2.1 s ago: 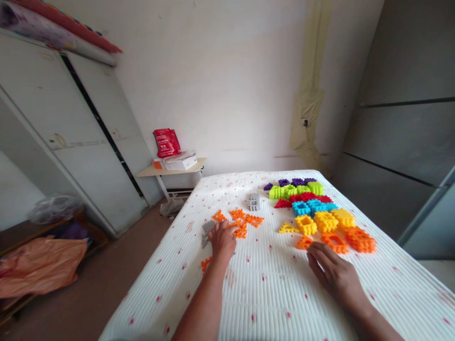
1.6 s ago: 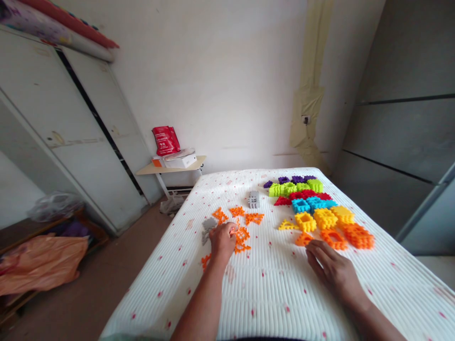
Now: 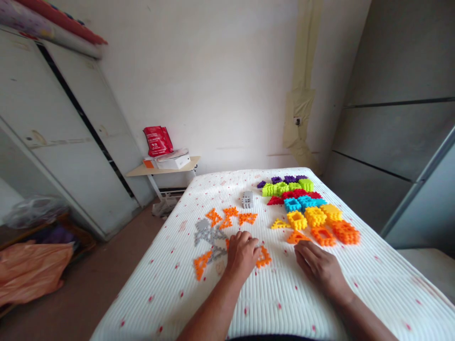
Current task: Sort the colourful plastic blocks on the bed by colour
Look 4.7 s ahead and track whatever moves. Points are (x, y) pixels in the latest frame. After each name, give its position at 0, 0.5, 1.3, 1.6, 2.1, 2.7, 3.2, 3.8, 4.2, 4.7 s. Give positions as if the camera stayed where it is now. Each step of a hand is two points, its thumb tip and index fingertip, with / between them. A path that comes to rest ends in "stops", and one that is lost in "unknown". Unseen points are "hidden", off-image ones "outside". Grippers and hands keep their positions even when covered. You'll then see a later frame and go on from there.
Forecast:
orange square block: (262, 257) (261, 256) (348, 228) stops
orange triangle block: (226, 224) (226, 224) (226, 224) (226, 224) (226, 224) (226, 224) (226, 224) (265, 242) (261, 243) (294, 232)
left hand: (258, 247)/(259, 247) (231, 231)/(233, 233) (235, 232)/(235, 232) (235, 232)/(234, 232) (234, 232)/(236, 233) (222, 229)/(225, 225) (229, 223)/(233, 220) (252, 244)/(257, 244) (237, 235)/(242, 233) (238, 236)/(243, 234)
right hand: (301, 253)/(295, 251) (258, 267)/(266, 257) (347, 226)/(350, 221) (346, 230)/(349, 225) (345, 228)/(350, 223) (288, 256)/(283, 255) (287, 257)/(284, 259) (284, 252)/(279, 255) (266, 246)/(265, 249) (301, 235)/(294, 232)

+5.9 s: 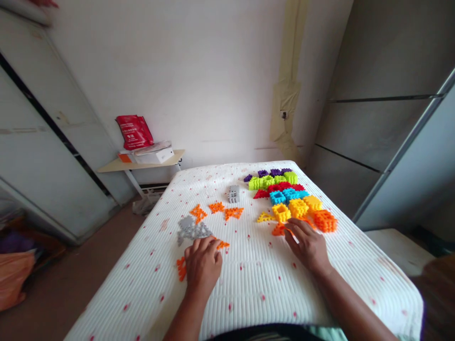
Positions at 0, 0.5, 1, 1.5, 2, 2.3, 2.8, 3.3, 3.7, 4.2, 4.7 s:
orange triangle block: (223, 245) (232, 246) (240, 257) (237, 257) (282, 227) stops
orange triangle block: (181, 268) (181, 268) (181, 268) (181, 268) (181, 268) (181, 268) (181, 268) (181, 268) (182, 266) (177, 253) (230, 239)
left hand: (215, 252)/(222, 243) (224, 248)/(233, 241) (230, 238)/(238, 233) (220, 234)/(225, 230) (222, 235)/(225, 231) (222, 235)/(225, 231) (221, 235)/(225, 231) (210, 242)/(215, 237) (182, 271)/(184, 261) (176, 258)/(178, 247) (227, 245)/(228, 229)
right hand: (288, 231)/(284, 228) (285, 235)/(280, 234) (276, 241)/(270, 240) (245, 260)/(247, 265) (290, 228)/(287, 229) (289, 229)/(286, 233) (288, 230)/(287, 234) (288, 237)/(282, 236) (284, 241)/(280, 241) (284, 241)/(280, 241) (280, 245)/(275, 245)

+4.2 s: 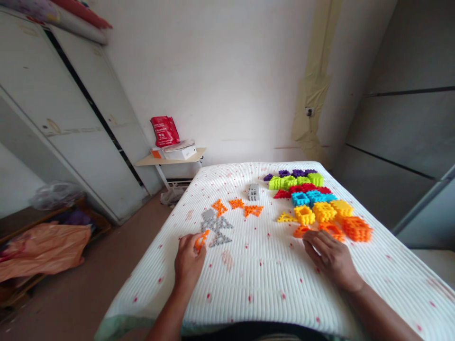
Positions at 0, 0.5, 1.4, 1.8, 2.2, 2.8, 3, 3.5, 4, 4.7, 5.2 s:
orange triangle block: (201, 241) (250, 234) (260, 235) (258, 234) (259, 234) (262, 238) (261, 239) (299, 227) (305, 229) (303, 230) (308, 229)
left hand: (200, 245)/(202, 235) (248, 240)/(249, 224) (234, 229)/(241, 224) (234, 229)/(241, 224) (234, 229)/(240, 224) (235, 228)/(240, 225) (236, 229)/(240, 224) (236, 229)/(240, 225) (236, 229)/(239, 226) (236, 229)/(240, 225) (246, 226)/(252, 219)
right hand: (307, 243)/(303, 242) (303, 246)/(297, 245) (276, 250)/(265, 243) (268, 237)/(259, 226) (269, 239)/(261, 228) (269, 242)/(263, 236) (267, 242)/(263, 239) (307, 231)/(302, 225) (316, 234)/(309, 229) (313, 235)/(308, 231) (298, 246)/(291, 245)

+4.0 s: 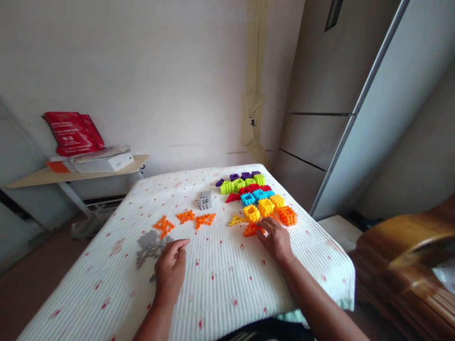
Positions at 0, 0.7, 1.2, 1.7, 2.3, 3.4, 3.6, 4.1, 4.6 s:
orange triangle block: (208, 219) (208, 219) (208, 219) (209, 224) (219, 251) (221, 247) (223, 249) (251, 227) (251, 228)
left hand: (183, 248)/(188, 243) (183, 248)/(188, 242) (196, 241)/(203, 231) (205, 229)/(211, 223) (214, 253)/(219, 255) (214, 256)/(217, 258) (213, 257)/(216, 261) (204, 248)/(206, 251) (205, 248)/(207, 252)
right hand: (261, 230)/(256, 227) (259, 231)/(255, 229) (245, 247)/(240, 247) (239, 254)/(235, 258) (238, 255)/(235, 260) (229, 249)/(230, 253) (231, 249)/(231, 256) (260, 225)/(253, 224) (260, 224)/(253, 224)

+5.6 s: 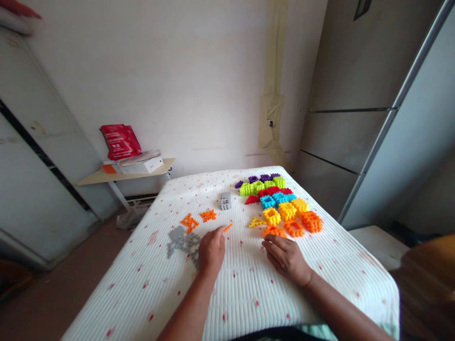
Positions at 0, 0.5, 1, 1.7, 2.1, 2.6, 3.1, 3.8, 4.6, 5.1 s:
orange triangle block: (227, 228) (232, 248) (231, 248) (234, 242) (236, 243) (233, 242) (230, 252) (226, 258) (269, 230) (270, 230)
left hand: (220, 234)/(225, 228) (220, 240)/(225, 237) (219, 248)/(230, 243) (225, 247)/(238, 238) (227, 249)/(241, 239) (227, 248)/(238, 236) (231, 245)/(227, 242) (215, 237)/(218, 242) stops
right hand: (270, 250)/(262, 246) (268, 251)/(259, 249) (268, 252)/(259, 250) (267, 252)/(258, 251) (266, 252)/(259, 252) (265, 252)/(259, 252) (266, 253)/(259, 253) (234, 260)/(236, 264) (277, 230)/(274, 229) (278, 232)/(274, 227)

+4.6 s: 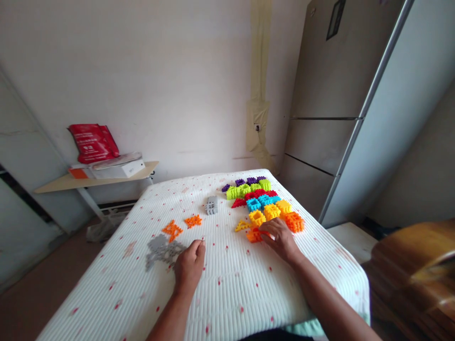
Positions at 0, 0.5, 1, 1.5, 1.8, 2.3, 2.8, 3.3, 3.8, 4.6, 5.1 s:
orange triangle block: (193, 221) (193, 221) (197, 221) (224, 249) (207, 244) (214, 241) (221, 247) (251, 225) (256, 232) stops
orange triangle block: hidden hidden hidden hidden (220, 263) (220, 263) (220, 263) (220, 263) (220, 263) (222, 262) (222, 250)
left hand: (201, 244)/(203, 248) (200, 243)/(204, 247) (196, 227)/(197, 216) (223, 249)/(227, 245) (206, 241)/(209, 236) (206, 240)/(208, 236) (213, 245)/(216, 236) (215, 248)/(218, 246) (215, 248)/(219, 248) (214, 260)/(221, 250) (212, 255)/(216, 255)
right hand: (262, 233)/(259, 232) (263, 235)/(260, 230) (251, 255)/(246, 254) (248, 257)/(245, 258) (246, 260)/(243, 261) (242, 260)/(237, 260) (229, 253)/(225, 251) (263, 228)/(257, 225) (264, 229)/(259, 228) (265, 233)/(260, 229) (248, 257)/(243, 256)

